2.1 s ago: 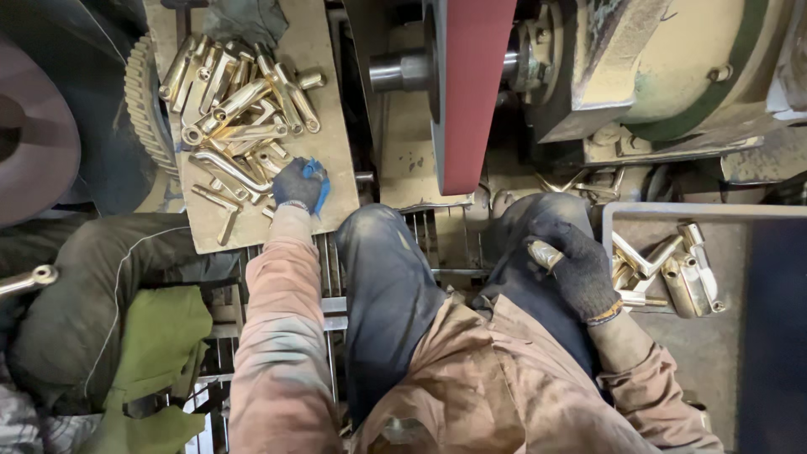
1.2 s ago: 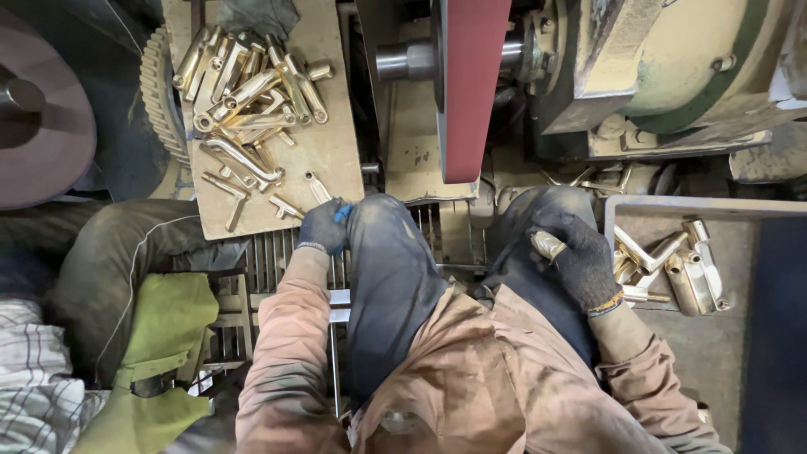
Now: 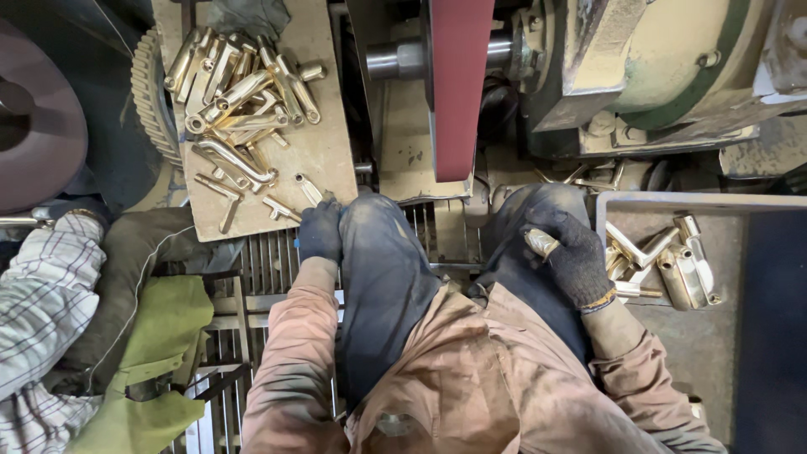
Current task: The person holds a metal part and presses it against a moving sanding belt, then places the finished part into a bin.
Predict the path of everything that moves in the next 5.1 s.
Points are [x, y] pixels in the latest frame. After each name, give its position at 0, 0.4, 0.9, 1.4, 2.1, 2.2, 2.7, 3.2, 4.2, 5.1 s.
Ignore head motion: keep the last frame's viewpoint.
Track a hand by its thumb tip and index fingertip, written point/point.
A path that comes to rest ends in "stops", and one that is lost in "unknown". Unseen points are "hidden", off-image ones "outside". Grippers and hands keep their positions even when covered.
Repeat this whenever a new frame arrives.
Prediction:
flat brass lever handle: [310, 192] [308, 191] [292, 189] [285, 187] [291, 188] [298, 182] [294, 175] [297, 182] stops
small T-shaped brass piece: [280, 209] [280, 209] [280, 209] [280, 209] [280, 209] [280, 209] [266, 217] [276, 239] hidden [301, 247]
left hand: [334, 214]/[338, 206] [334, 217]/[338, 203] [308, 206]/[300, 197] [291, 203]/[273, 198] [295, 212]/[277, 209] [297, 216]/[281, 212] [322, 202]/[302, 197] [313, 201]/[301, 193] [319, 228]/[306, 222] [342, 296]/[337, 290]

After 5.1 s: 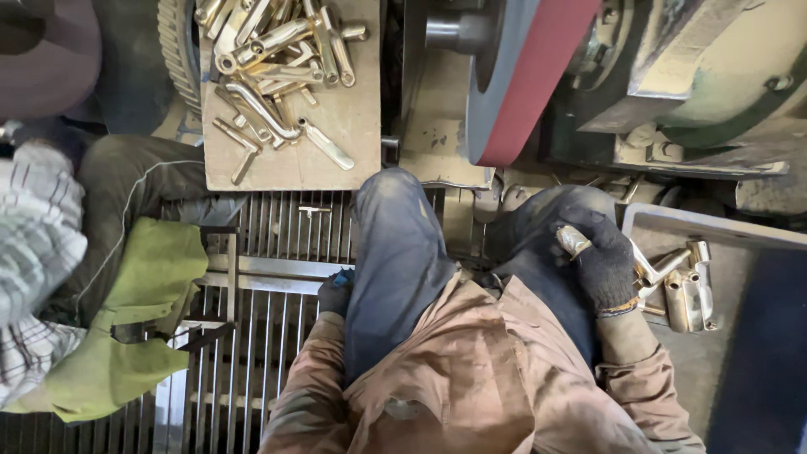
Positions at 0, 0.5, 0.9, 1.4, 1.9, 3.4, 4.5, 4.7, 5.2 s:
flat brass lever handle: [327, 145] [327, 145] [327, 145] [327, 145] [327, 145] [327, 145] [332, 142] [340, 158] [340, 168]
left hand: [352, 270]/[347, 264] [357, 258]/[350, 251] [352, 249]/[330, 242] [409, 207]/[399, 188] [408, 207]/[397, 192] [400, 206]/[389, 192] [340, 163]/[326, 157] [347, 184]/[331, 172] [346, 191]/[330, 177]
right hand: [564, 232]/[566, 215] [567, 229]/[566, 213] [566, 226]/[563, 211] [571, 196]/[577, 180] [574, 195]/[579, 179] stops

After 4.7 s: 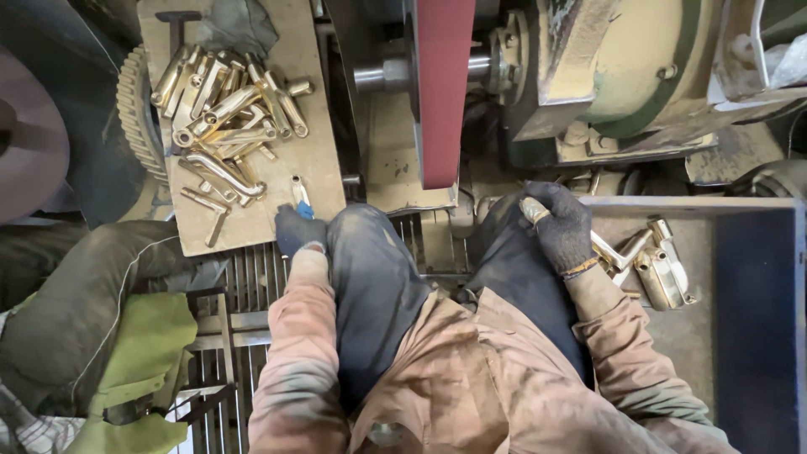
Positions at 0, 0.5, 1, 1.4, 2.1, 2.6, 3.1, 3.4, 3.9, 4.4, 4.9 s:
flat brass lever handle: [301, 197] [305, 205] [313, 243] [423, 282] [447, 266] [446, 216] [448, 225] [453, 220] [457, 215] [461, 208] [469, 199]
left hand: [312, 221]/[294, 211] [313, 227]/[296, 216] [309, 270]/[317, 258] [389, 276]/[392, 252] [439, 279]/[443, 254] [436, 222]/[435, 210] [440, 220]/[441, 216] [441, 216]/[444, 210] [440, 211]/[443, 207] [438, 205]/[444, 209] [438, 206]/[442, 200]
right hand: [526, 203]/[529, 188] [528, 204]/[531, 186] [529, 208]/[531, 189] [466, 275]/[467, 228] [449, 296]/[448, 282] [441, 245]/[445, 226] [444, 259]/[438, 255] [456, 246]/[462, 237] [462, 241]/[466, 234] [473, 222]/[460, 210] [490, 208]/[484, 193]

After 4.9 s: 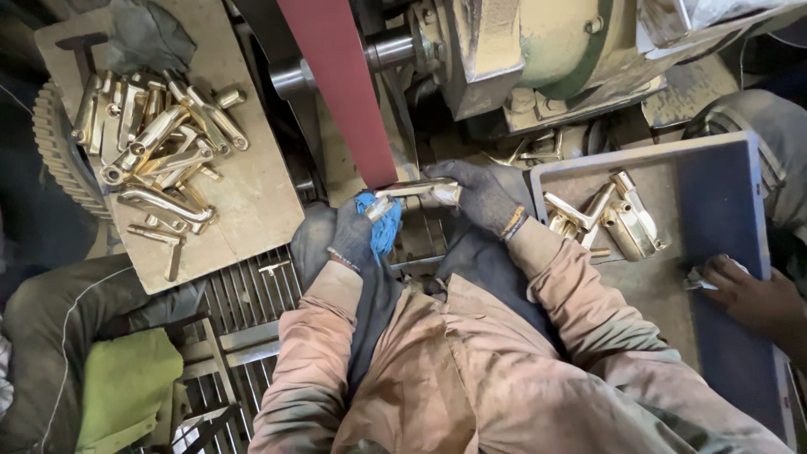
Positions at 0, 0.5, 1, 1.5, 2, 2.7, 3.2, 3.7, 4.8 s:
flat brass lever handle: [414, 188] [406, 191] [401, 189] [398, 195] [391, 191] [401, 208] [437, 239] [434, 276] [411, 189]
left hand: [387, 200]/[392, 192] [379, 203]/[382, 197] [377, 201]/[384, 201] [373, 201]/[381, 202] [372, 207]/[372, 197] [364, 220]/[371, 215] [416, 286]/[424, 276] [406, 282]/[409, 260] [395, 200]/[401, 200]
right hand: [438, 192]/[430, 177] [426, 196]/[420, 175] [417, 174]/[415, 177] [415, 178]/[412, 183] [411, 187]/[412, 178] [422, 211]/[416, 195] [453, 233]/[435, 226] [437, 261]/[426, 273] [438, 184]/[440, 183]

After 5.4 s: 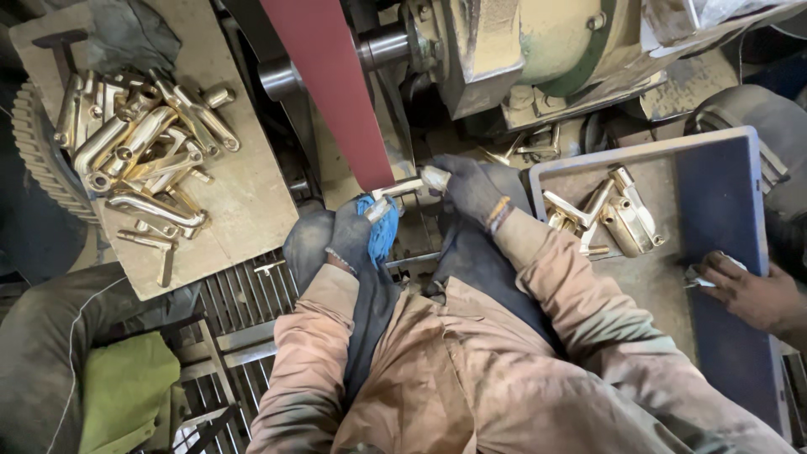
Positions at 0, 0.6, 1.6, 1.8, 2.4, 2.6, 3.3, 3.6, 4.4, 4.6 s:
flat brass lever handle: [401, 188] [397, 187] [391, 189] [390, 188] [395, 187] [387, 190] [406, 222] [430, 234] [617, 207] [618, 210]
left hand: [386, 203]/[391, 200] [381, 204]/[384, 200] [367, 198]/[374, 198] [374, 205]/[376, 195] [375, 198]/[384, 200] [371, 207]/[372, 194] [377, 223]/[379, 210] [386, 232]/[392, 215] [395, 228]/[397, 212] [395, 228]/[397, 213]
right hand: [442, 184]/[423, 174] [424, 172]/[416, 170] [407, 164]/[404, 177] [418, 175]/[411, 173] [422, 168]/[415, 171] [414, 186]/[410, 172] [437, 223]/[419, 220] [459, 254]/[437, 240] [632, 232]/[627, 216] [633, 228]/[634, 218]

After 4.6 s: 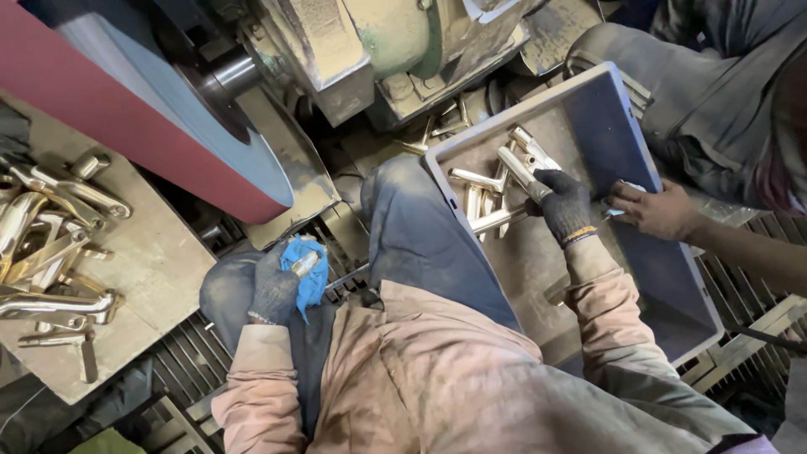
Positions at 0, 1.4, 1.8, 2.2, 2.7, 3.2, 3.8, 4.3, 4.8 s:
flat brass lever handle: [520, 172] [498, 151] stops
curved brass spout: [57, 304] [57, 304] [57, 304] [57, 304] [36, 297] [138, 298] [171, 326] [303, 259] [301, 280]
left hand: [313, 255]/[312, 239] [221, 314]/[195, 309] [136, 309]/[122, 315] [74, 301]/[63, 319] [81, 299]/[68, 312] [158, 304]/[152, 314] [200, 343]/[191, 312] [330, 277]/[313, 257] [324, 295]/[313, 282]
right hand: [533, 185]/[534, 175] [368, 218]/[363, 202] [372, 213]/[364, 197] [371, 209]/[364, 194] [373, 205]/[367, 191] [368, 208]/[364, 192] [353, 250]/[341, 238] [342, 300]/[326, 278] [339, 281]/[327, 269]

